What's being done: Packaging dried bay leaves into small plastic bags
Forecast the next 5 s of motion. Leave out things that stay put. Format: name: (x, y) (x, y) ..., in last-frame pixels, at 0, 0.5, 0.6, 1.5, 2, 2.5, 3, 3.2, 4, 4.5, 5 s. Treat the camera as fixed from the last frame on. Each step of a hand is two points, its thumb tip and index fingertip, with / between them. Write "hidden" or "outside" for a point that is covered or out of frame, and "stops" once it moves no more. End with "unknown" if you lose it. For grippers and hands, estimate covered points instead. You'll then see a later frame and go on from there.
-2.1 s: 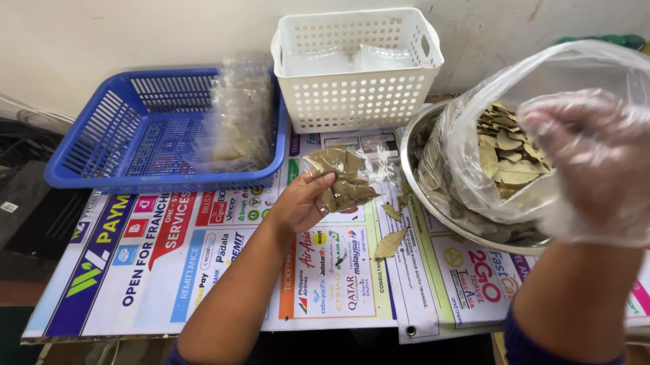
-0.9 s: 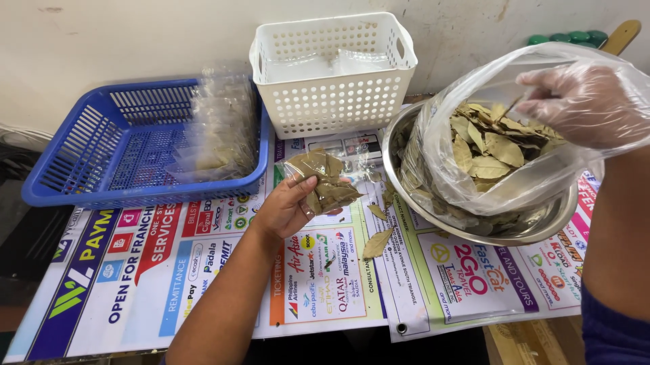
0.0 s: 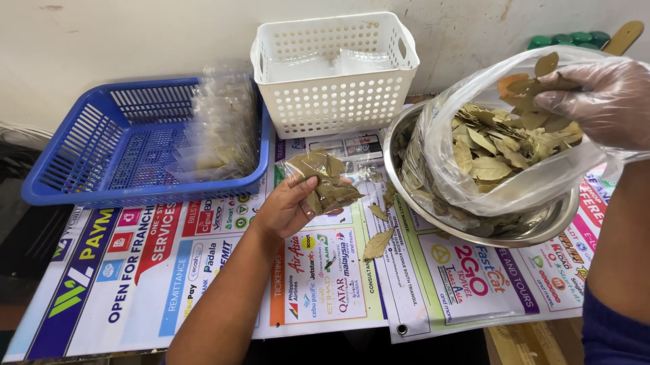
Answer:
small clear bag of bay leaves: (325, 179) (325, 180) (326, 181) (323, 170) (326, 173) (341, 180) (331, 178) (334, 178) (335, 183) (333, 181) (339, 184)
small bunch of dried bay leaves: (535, 93) (506, 129) (508, 126) (385, 142) (373, 164) (358, 179) hidden hidden hidden hidden hidden
left hand: (316, 182)/(336, 171) (314, 182)/(332, 167) (314, 181)/(333, 168) (314, 174)/(323, 161) (320, 178)/(330, 164) (333, 189)/(343, 172) (330, 186)/(333, 165) (335, 191)/(338, 169) (336, 192)/(343, 172) (333, 192)/(340, 172) (339, 197)/(344, 178)
right hand: (535, 100)/(533, 87) (517, 151)/(519, 128) (525, 141)/(519, 119) (394, 153)/(390, 132) (390, 163)/(382, 150) (367, 169)/(368, 165) (363, 180)/(365, 176) (370, 176)/(366, 174) (358, 167)/(361, 163) (354, 165)/(360, 160) (359, 162)/(363, 163)

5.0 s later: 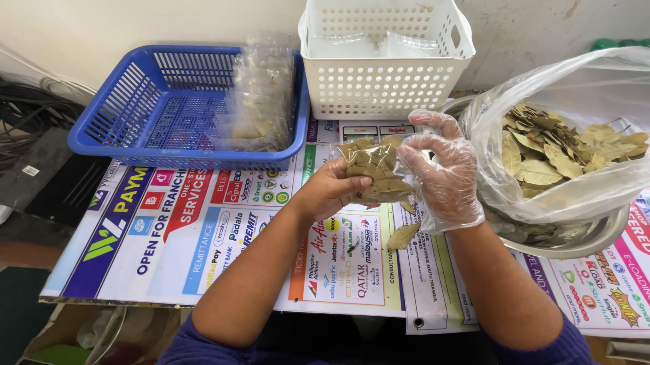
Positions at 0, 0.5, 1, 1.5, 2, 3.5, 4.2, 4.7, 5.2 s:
small clear bag of bay leaves: (373, 170) (359, 161) (360, 158) (360, 156) (370, 168) (358, 166) (374, 169) (378, 166) (364, 166)
left hand: (369, 184)/(377, 165) (360, 172)/(366, 154) (356, 164)/(363, 148) (354, 161)/(361, 148) (367, 179)/(376, 161) (361, 170)/(368, 159) (368, 176)/(376, 163) (365, 173)/(376, 154) (362, 170)/(370, 158)
right hand: (400, 149)/(403, 150) (388, 178)/(397, 175) (397, 164)/(400, 162) (404, 153)/(406, 152) (413, 138)/(419, 147) (374, 174)/(380, 167) (385, 157)/(399, 154) (400, 152)/(407, 154) (385, 161)/(396, 170)

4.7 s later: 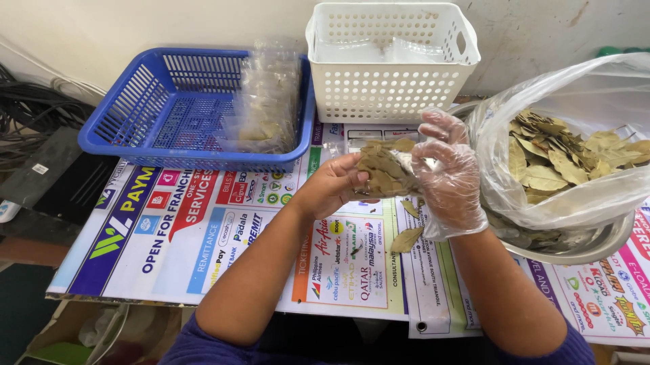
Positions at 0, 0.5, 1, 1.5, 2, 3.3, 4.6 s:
small clear bag of bay leaves: (382, 169) (368, 169) (367, 170) (373, 178) (371, 177) (353, 155) (250, 139)
left hand: (369, 175)/(380, 157) (366, 172)/(374, 161) (369, 179)/(375, 166) (373, 189)/(385, 174) (372, 187)/(383, 172) (357, 160)/(366, 145) (232, 149)/(234, 134)
right hand: (404, 155)/(411, 158) (389, 164)/(400, 173) (391, 159)/(402, 167) (386, 177)/(386, 171) (386, 165)/(386, 163) (405, 148)/(400, 132) (400, 155)/(404, 134)

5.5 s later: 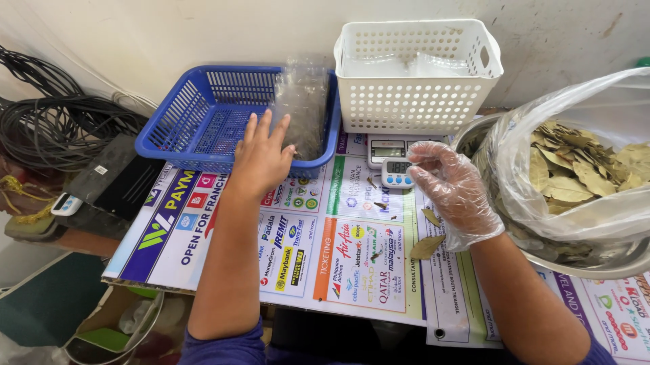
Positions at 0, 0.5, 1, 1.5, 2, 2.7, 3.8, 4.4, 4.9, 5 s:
small clear plastic bag: hidden hidden hidden (429, 69) (416, 132) (397, 179) (382, 195) (373, 206) (395, 191) (395, 191)
left hand: (291, 149)/(287, 118) (332, 123)/(327, 87) (418, 71)/(413, 74) (403, 44)/(424, 16) (383, 150)/(398, 109) (386, 194)/(385, 191) (375, 170)/(396, 185) (396, 205)/(401, 201) (410, 217)/(403, 152) (402, 226)/(410, 157)
right hand: (411, 171)/(413, 151) (386, 212)/(380, 197) (388, 223)/(383, 212) (388, 226)/(384, 214) (419, 190)/(444, 162) (427, 189)/(452, 155) (407, 197)/(413, 200) (413, 209)/(397, 209) (420, 188)/(394, 186) (419, 189)/(396, 191)

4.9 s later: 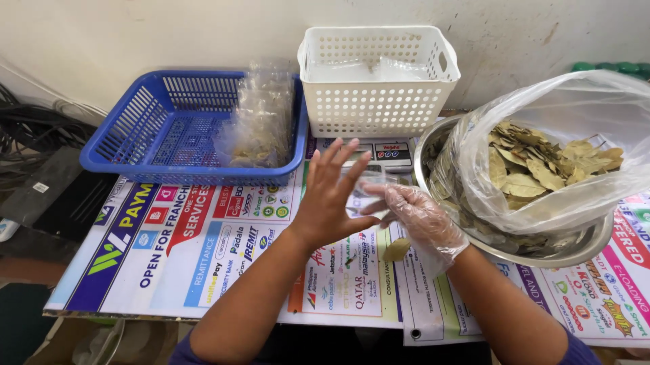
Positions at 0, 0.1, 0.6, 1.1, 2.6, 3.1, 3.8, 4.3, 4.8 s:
small clear plastic bag: (364, 193) (364, 193) (366, 195) (362, 195) (367, 196) (366, 209) (355, 230) (351, 222) (353, 217)
large handful of dried bay leaves: hidden hidden hidden hidden (525, 144) (561, 111) (393, 172) (386, 173) (378, 172)
left hand: (380, 218)/(370, 154) (373, 227)/(377, 159) (367, 219)/(371, 158) (371, 227)/(363, 157) (375, 233)/(365, 158) (372, 234)/(383, 191) (349, 218)/(395, 214) (342, 205)/(388, 203) (343, 202)/(384, 195)
right hand: (387, 189)/(363, 188) (387, 190)/(365, 192) (382, 208)/(374, 180) (535, 159)/(538, 147) (516, 152)/(509, 139) (565, 111)/(577, 86) (396, 171)/(395, 156) (381, 176)/(383, 164) (378, 168)/(381, 160)

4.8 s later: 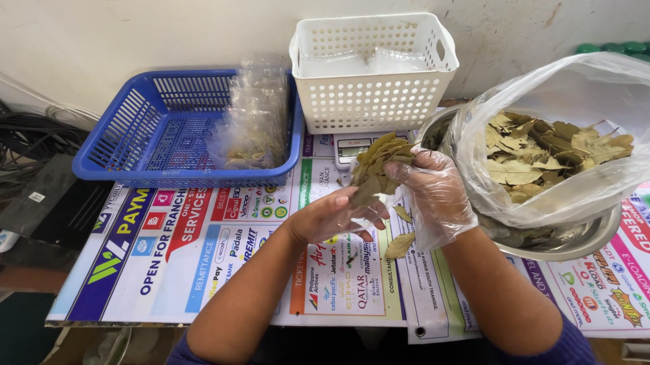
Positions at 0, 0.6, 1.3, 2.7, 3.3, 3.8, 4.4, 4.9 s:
small clear plastic bag: (355, 215) (354, 207) (355, 208) (370, 182) (368, 179) (362, 189) (356, 188) (360, 182)
large handful of dried bay leaves: (380, 168) (387, 167) (379, 175) (374, 176) (367, 178) (362, 189) (353, 188) (358, 183)
left hand: (345, 200)/(386, 191) (340, 198)/(376, 183) (340, 199)/(379, 191) (348, 184)/(363, 167) (353, 188)/(364, 171) (362, 199)/(375, 182) (356, 188)/(366, 172) (354, 188)/(366, 172)
right hand: (380, 164)/(382, 156) (380, 161)/(387, 147) (379, 165)/(379, 156) (391, 169)/(387, 161) (390, 170)/(383, 167) (372, 168)/(376, 169) (367, 182)/(364, 179) (382, 169)/(387, 167)

